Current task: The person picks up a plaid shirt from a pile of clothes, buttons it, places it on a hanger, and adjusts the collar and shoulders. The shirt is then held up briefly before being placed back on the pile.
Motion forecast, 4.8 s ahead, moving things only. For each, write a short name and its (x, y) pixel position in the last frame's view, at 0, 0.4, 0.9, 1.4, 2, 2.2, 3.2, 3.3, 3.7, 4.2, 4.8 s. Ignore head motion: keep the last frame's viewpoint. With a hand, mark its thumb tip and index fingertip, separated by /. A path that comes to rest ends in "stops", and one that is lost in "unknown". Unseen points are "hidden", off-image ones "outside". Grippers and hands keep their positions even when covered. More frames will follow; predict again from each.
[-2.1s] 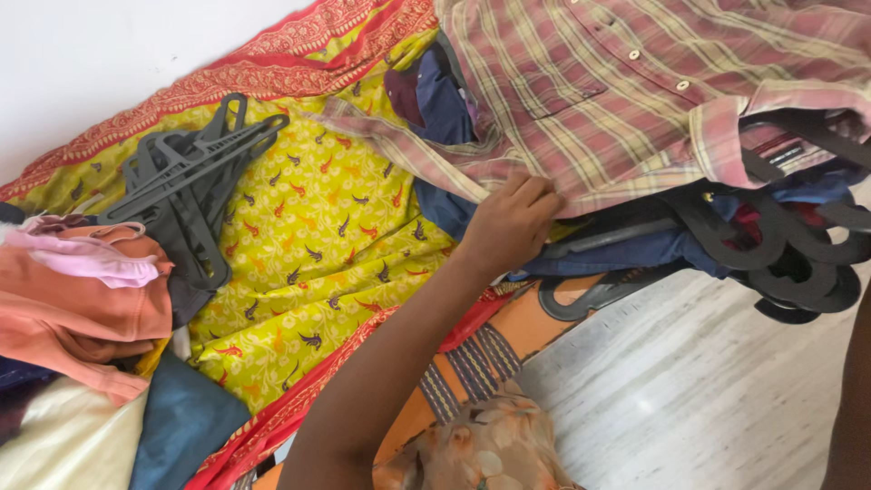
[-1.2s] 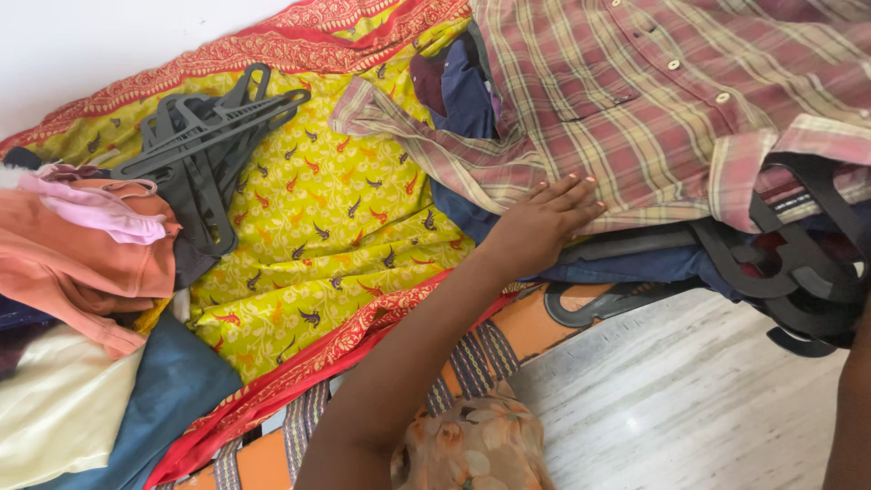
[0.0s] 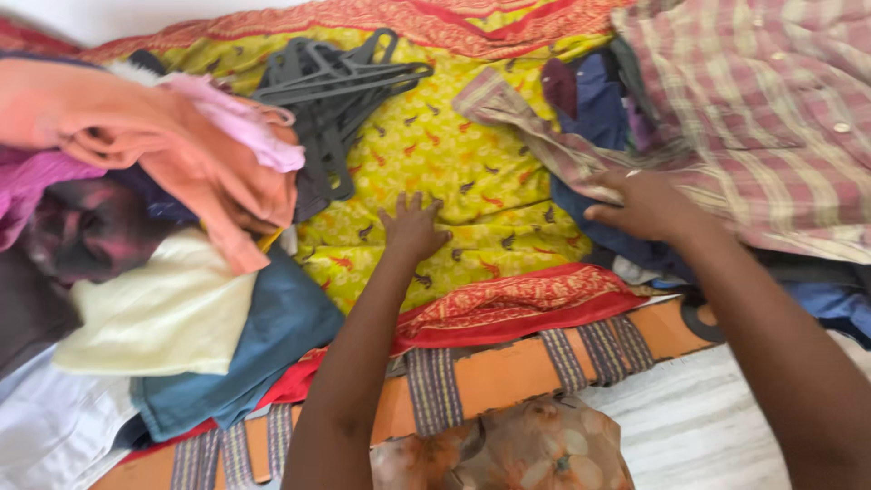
black and red plaid shirt: (90, 229) (90, 229) (90, 229) (90, 229) (90, 229) (90, 229) outside outside (221, 233) (472, 225) (518, 232)
black plastic hanger: hidden hidden hidden (338, 79) (327, 36) (407, 104) (524, 198) stops
bunch of black hangers: (329, 98) (329, 98) (329, 98) (329, 98) (329, 98) (329, 98) (329, 98) (329, 98) (329, 98) (260, 66) (315, 73)
left hand: (448, 239)/(437, 204) (377, 228)/(351, 209) (349, 217)/(337, 206) (330, 97)/(323, 112) (289, 56)/(313, 60) (326, 107)/(352, 118) outside outside (321, 232)/(314, 195) (284, 130)/(229, 83) (300, 148)/(286, 127)
right hand: (587, 217)/(588, 178) (422, 227)/(429, 194) (436, 258)/(438, 223) (406, 265)/(409, 231) (417, 176)/(414, 121) (467, 181)/(452, 120) (437, 196)/(451, 167) (431, 201)/(442, 170) (396, 288)/(391, 195) (524, 124)/(564, 77) (538, 130)/(553, 113)

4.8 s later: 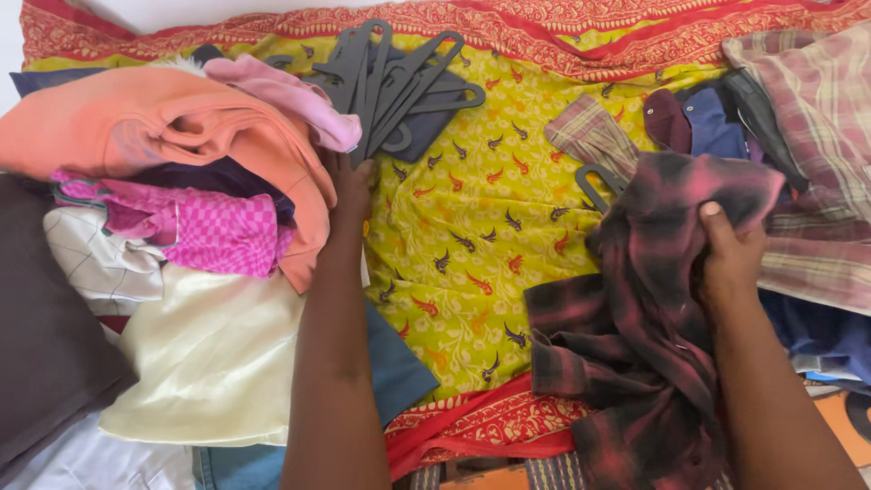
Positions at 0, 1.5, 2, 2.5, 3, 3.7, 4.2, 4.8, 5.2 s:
black and red plaid shirt: (660, 313) (457, 259) (411, 268) (461, 234) (591, 307) (566, 261) (540, 296) (556, 272) (526, 264)
black plastic hanger: (602, 186) (751, 205) (819, 276) (821, 296) stops
bunch of black hangers: (392, 88) (385, 106) stops
left hand: (371, 169)/(362, 143) (529, 347)/(532, 281) (331, 200)/(318, 191) (458, 271)/(437, 221) (640, 362)/(612, 292) (410, 198)/(391, 187) (542, 255)/(540, 252) (457, 213)/(393, 146) (461, 282)/(461, 241)
right hand: (701, 209)/(706, 190) (653, 217)/(681, 179) (695, 224)/(754, 201) (559, 282)/(560, 228) (638, 216)/(630, 184) (744, 182)/(732, 161) (625, 220)/(606, 219) (793, 177)/(818, 156) (535, 336)/(520, 300)

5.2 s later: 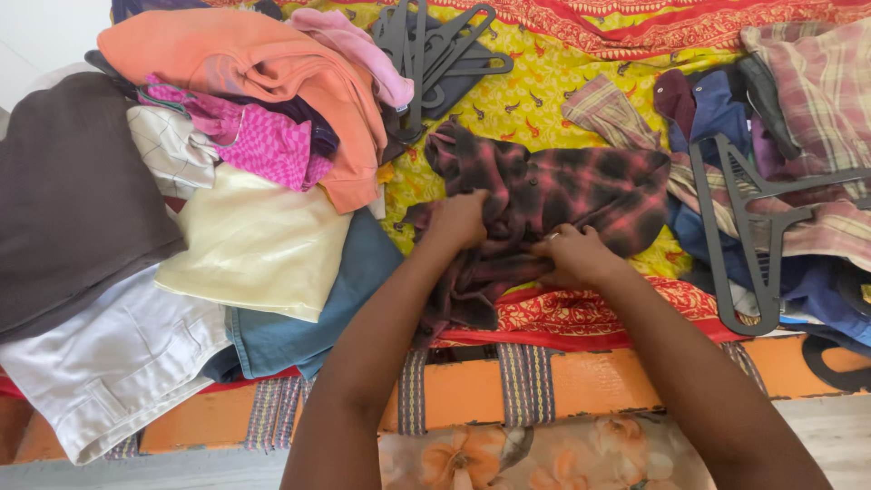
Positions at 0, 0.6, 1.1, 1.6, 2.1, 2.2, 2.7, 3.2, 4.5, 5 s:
black and red plaid shirt: (538, 211) (565, 199) (555, 219) (562, 224) (560, 177) (560, 172) (550, 186) (543, 196) (540, 196) (535, 195)
left hand: (481, 230)/(485, 196) (509, 194)/(493, 169) (486, 217)/(483, 217) (467, 217)/(459, 156) (475, 142)/(462, 137) (468, 146)/(444, 155) (511, 248)/(512, 237) (543, 303)/(532, 286) (550, 236)/(529, 228) (542, 221)/(530, 217)
right hand: (540, 282)/(531, 251) (681, 174)/(680, 153) (622, 224)/(644, 216) (623, 221)/(654, 177) (633, 156)/(692, 96) (598, 176)/(650, 110) (537, 254)/(551, 222) (544, 248)/(558, 243) (555, 217)/(556, 231) (557, 212)/(554, 221)

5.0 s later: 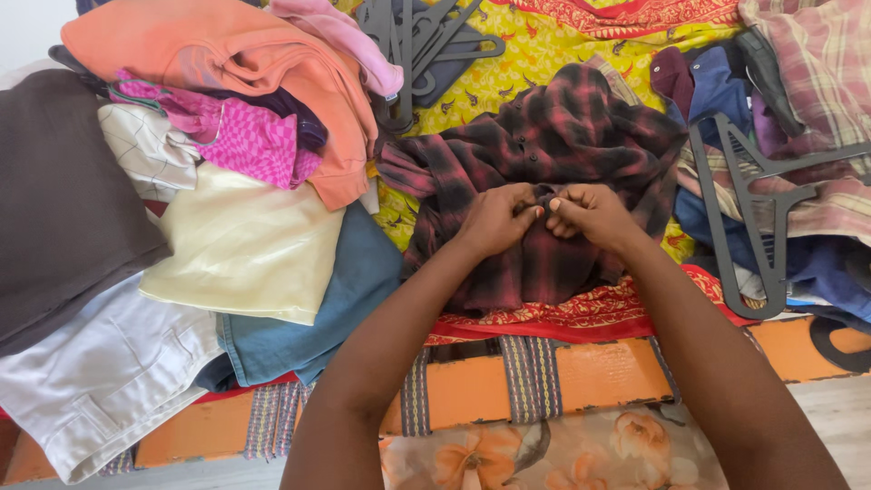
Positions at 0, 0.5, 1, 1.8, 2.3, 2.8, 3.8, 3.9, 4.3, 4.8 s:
left hand: (540, 211)/(526, 207) (505, 183)/(499, 187) (546, 297)/(521, 287) (554, 226)/(533, 239) (543, 229)/(540, 226) (513, 275)/(504, 248) (533, 238)/(535, 223) (526, 244)/(527, 230) (537, 220)/(529, 217) (543, 212)/(534, 207)
right hand: (554, 201)/(551, 211) (569, 199)/(573, 206) (542, 233)/(541, 221) (560, 218)/(556, 221) (553, 214)/(553, 219) (586, 250)/(588, 250) (540, 233)/(543, 213) (546, 224)/(545, 216) (548, 218)/(551, 217) (552, 207)/(555, 211)

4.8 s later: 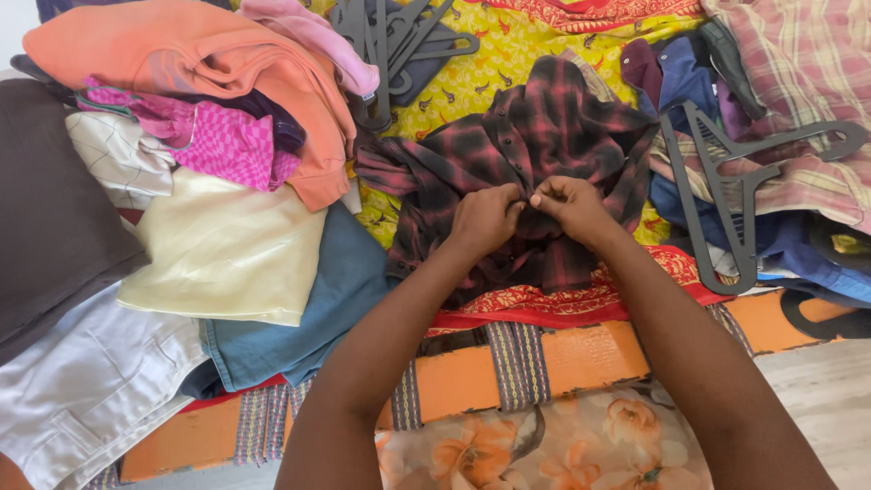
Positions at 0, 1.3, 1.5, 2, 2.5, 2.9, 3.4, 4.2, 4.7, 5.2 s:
black and red plaid shirt: (517, 177) (522, 192) (522, 190) (523, 186) (521, 188) (521, 190) (520, 195) (516, 192) (521, 192) (518, 204)
left hand: (524, 204)/(515, 200) (517, 212)/(502, 173) (513, 202)/(506, 163) (517, 221)/(522, 202) (525, 215)/(519, 206) (528, 224)/(520, 212) (515, 218)/(505, 215) (523, 282)/(512, 271) (521, 212)/(510, 206) (517, 212)/(509, 213)
right hand: (533, 200)/(536, 203) (563, 210)/(568, 218) (549, 241)/(552, 245) (533, 206)/(542, 208) (538, 205)/(542, 206) (535, 208)/(532, 212) (560, 187)/(563, 186) (516, 219)/(520, 211) (530, 203)/(530, 202) (527, 206)/(525, 207)

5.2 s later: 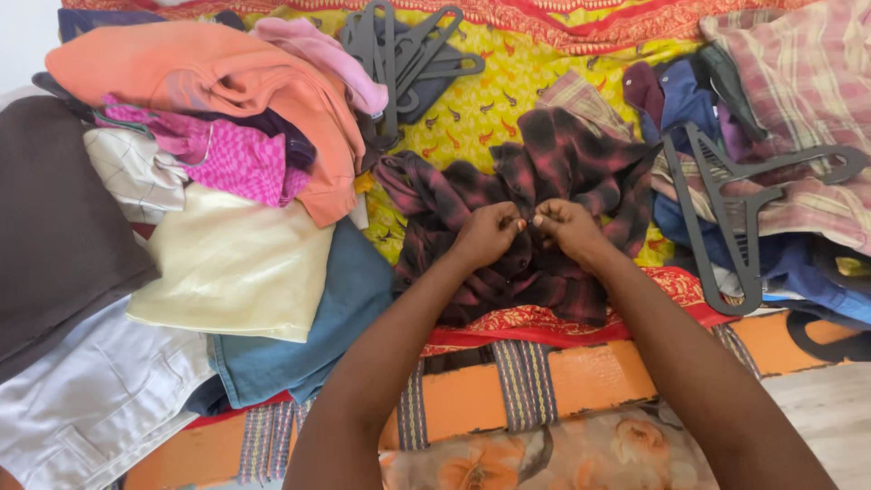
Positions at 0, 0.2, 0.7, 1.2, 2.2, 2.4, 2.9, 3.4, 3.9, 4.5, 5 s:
black and red plaid shirt: (524, 215) (527, 209) (527, 215) (522, 222) (513, 206) (512, 208) (560, 242) (528, 218) (524, 219) (535, 227) (535, 224)
left hand: (524, 223)/(515, 223) (514, 213)/(503, 210) (535, 249)/(516, 211) (534, 274)/(531, 260) (490, 240)/(463, 193) (473, 243)/(474, 187) (501, 211)/(456, 217) (447, 153)/(414, 123) (498, 253)/(497, 234) (542, 306)/(525, 288) (532, 296)/(531, 286)
right hand: (533, 217)/(531, 218) (569, 191)/(565, 191) (551, 231)/(553, 228) (590, 172)/(616, 136) (552, 232)/(557, 196) (539, 249)/(533, 214) (661, 205)/(686, 197) (600, 182)/(627, 122) (555, 260)/(550, 236) (561, 204)/(571, 185) (502, 216)/(511, 206)

